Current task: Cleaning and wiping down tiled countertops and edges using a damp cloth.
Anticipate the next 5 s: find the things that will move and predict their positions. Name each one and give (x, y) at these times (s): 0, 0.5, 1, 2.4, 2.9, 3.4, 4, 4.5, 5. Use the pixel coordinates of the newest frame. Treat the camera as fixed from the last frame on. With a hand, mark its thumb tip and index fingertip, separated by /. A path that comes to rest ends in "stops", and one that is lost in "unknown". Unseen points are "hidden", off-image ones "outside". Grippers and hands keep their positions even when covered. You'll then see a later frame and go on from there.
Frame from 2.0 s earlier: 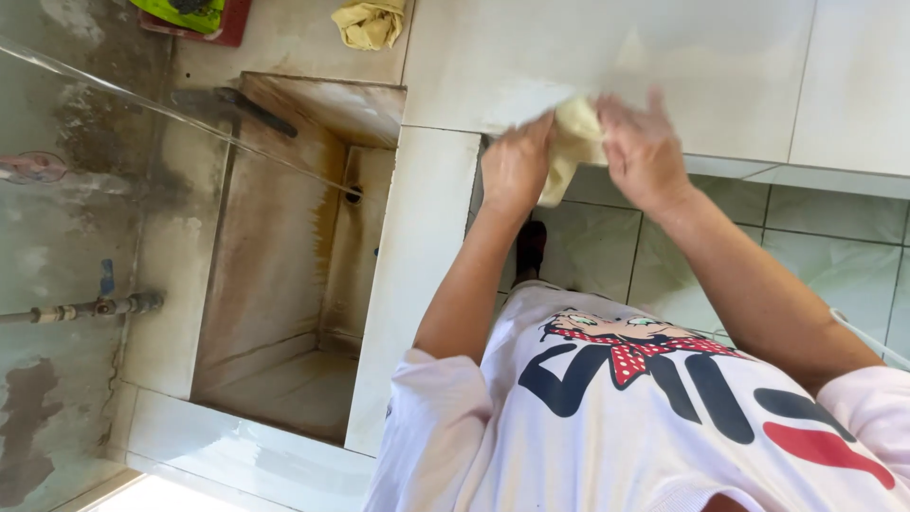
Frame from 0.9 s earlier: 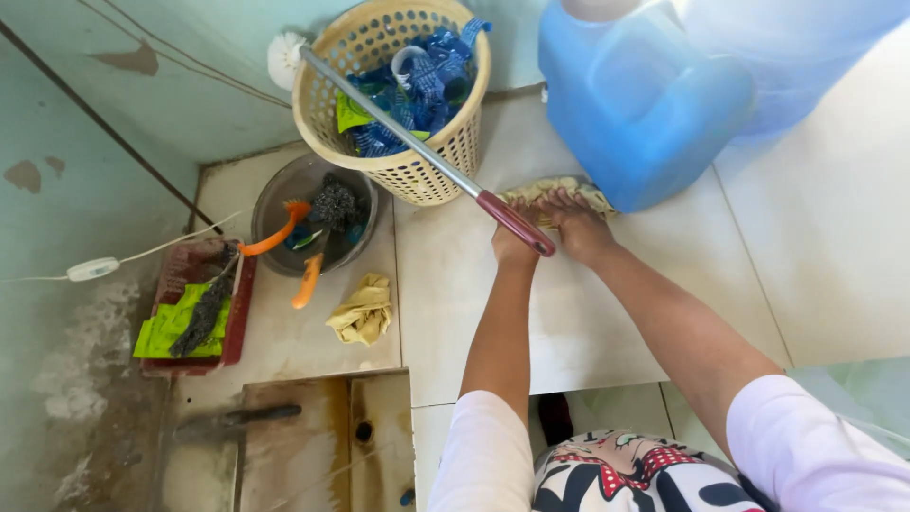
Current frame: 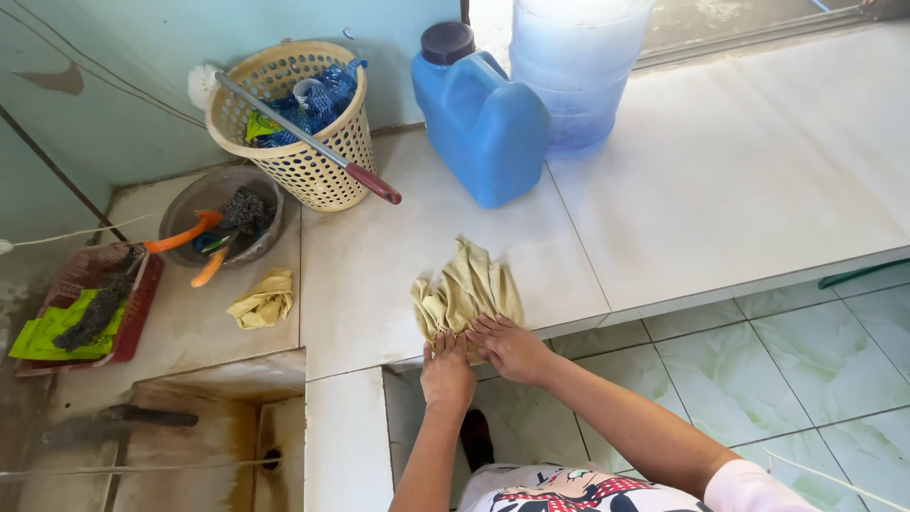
pale yellow cloth: (466, 294) (458, 246) (470, 218) (451, 280) (452, 216) (447, 209) (466, 338) (363, 406) (345, 369)
left hand: (463, 358)/(458, 334) (443, 271)/(444, 255) (450, 240)/(452, 229) (443, 298)/(432, 278) (445, 231)/(438, 209) (452, 243)/(437, 216) (443, 370)/(449, 360) (336, 450)/(341, 421) (356, 403)/(344, 376)
right hand: (483, 353)/(469, 331) (463, 273)/(450, 254) (474, 232)/(455, 225) (464, 302)/(449, 286) (452, 232)/(441, 209) (456, 240)/(448, 220) (485, 365)/(470, 363) (392, 430)/(369, 428) (370, 413)/(345, 380)

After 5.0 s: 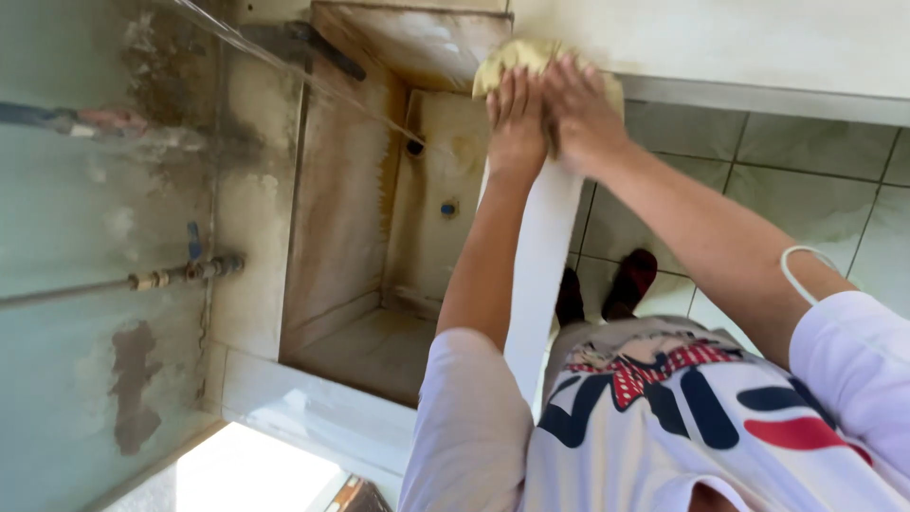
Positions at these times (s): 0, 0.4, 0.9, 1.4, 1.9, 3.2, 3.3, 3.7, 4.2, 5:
pale yellow cloth: (540, 64) (543, 104) (546, 153) (526, 277) (500, 384) (515, 265) (520, 252) (528, 210) (538, 163) (470, 383)
left hand: (535, 114)/(531, 75) (553, 39)/(554, 39) (536, 207)/(538, 173) (525, 327)/(522, 296) (482, 431)/(487, 403) (499, 262)/(499, 233) (500, 248)/(502, 226) (506, 167)/(505, 168) (503, 166)/(510, 147) (439, 396)/(456, 374)

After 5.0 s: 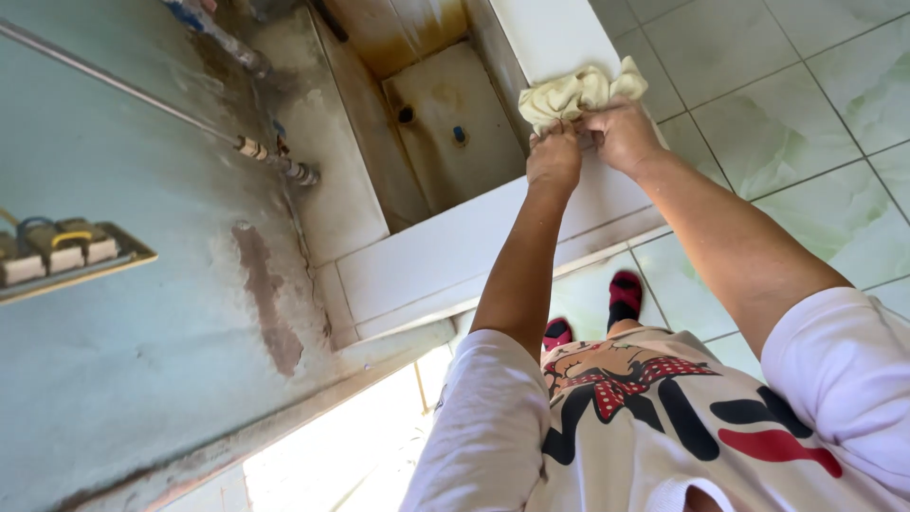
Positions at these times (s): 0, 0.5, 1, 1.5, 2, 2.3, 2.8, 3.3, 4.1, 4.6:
pale yellow cloth: (580, 95) (602, 157) (640, 239) (742, 281) (574, 250) (534, 238) (519, 227) (521, 215) (579, 241) (534, 203)
left hand: (564, 149)/(564, 122) (586, 211)/(582, 190) (608, 267)/(623, 249) (681, 264)/(660, 234) (477, 241)/(475, 223) (527, 262)/(497, 227) (493, 180)/(473, 151) (515, 230)/(478, 187) (533, 259)/(532, 247) (529, 253)/(531, 225)
right hand: (592, 129)/(576, 121) (622, 197)/(603, 192) (684, 266)/(670, 263) (740, 237)/(715, 237) (609, 183)/(596, 157) (537, 249)/(512, 231) (497, 175)/(488, 147) (507, 208)/(493, 180) (588, 211)/(568, 187) (545, 219)/(544, 181)

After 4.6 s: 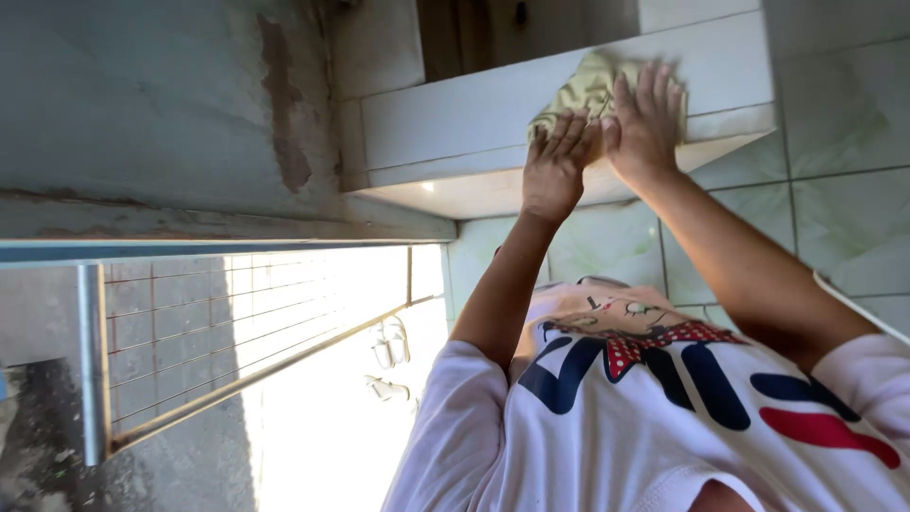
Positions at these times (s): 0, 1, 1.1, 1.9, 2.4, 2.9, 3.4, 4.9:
pale yellow cloth: (600, 97) (365, 116) (402, 103) (679, 46) (487, 113) (447, 137) (628, 105) (460, 112)
left hand: (575, 153)/(589, 120) (396, 165)/(390, 142) (418, 145)/(425, 123) (677, 118)/(683, 105) (493, 167)/(506, 159) (462, 189)/(476, 166) (630, 163)/(647, 154) (474, 151)/(446, 123)
right hand: (604, 119)/(619, 73) (385, 137)/(365, 127) (428, 122)/(406, 111) (670, 84)/(683, 46) (508, 152)/(485, 126) (481, 168)/(451, 147) (638, 143)/(628, 121) (484, 157)/(463, 125)

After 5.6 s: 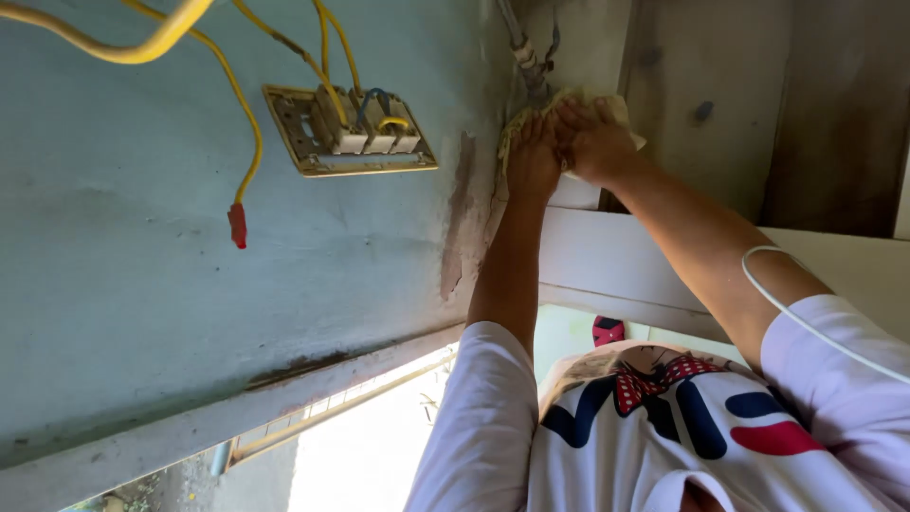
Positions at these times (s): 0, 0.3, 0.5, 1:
pale yellow cloth: (569, 121) (568, 122) (559, 157) (559, 262)
left hand: (555, 138)/(546, 107) (560, 154)/(549, 120) (560, 194)/(548, 158) (552, 289)/(556, 285)
right hand: (557, 152)/(553, 111) (562, 165)/(553, 140) (570, 193)/(551, 189) (599, 292)/(565, 290)

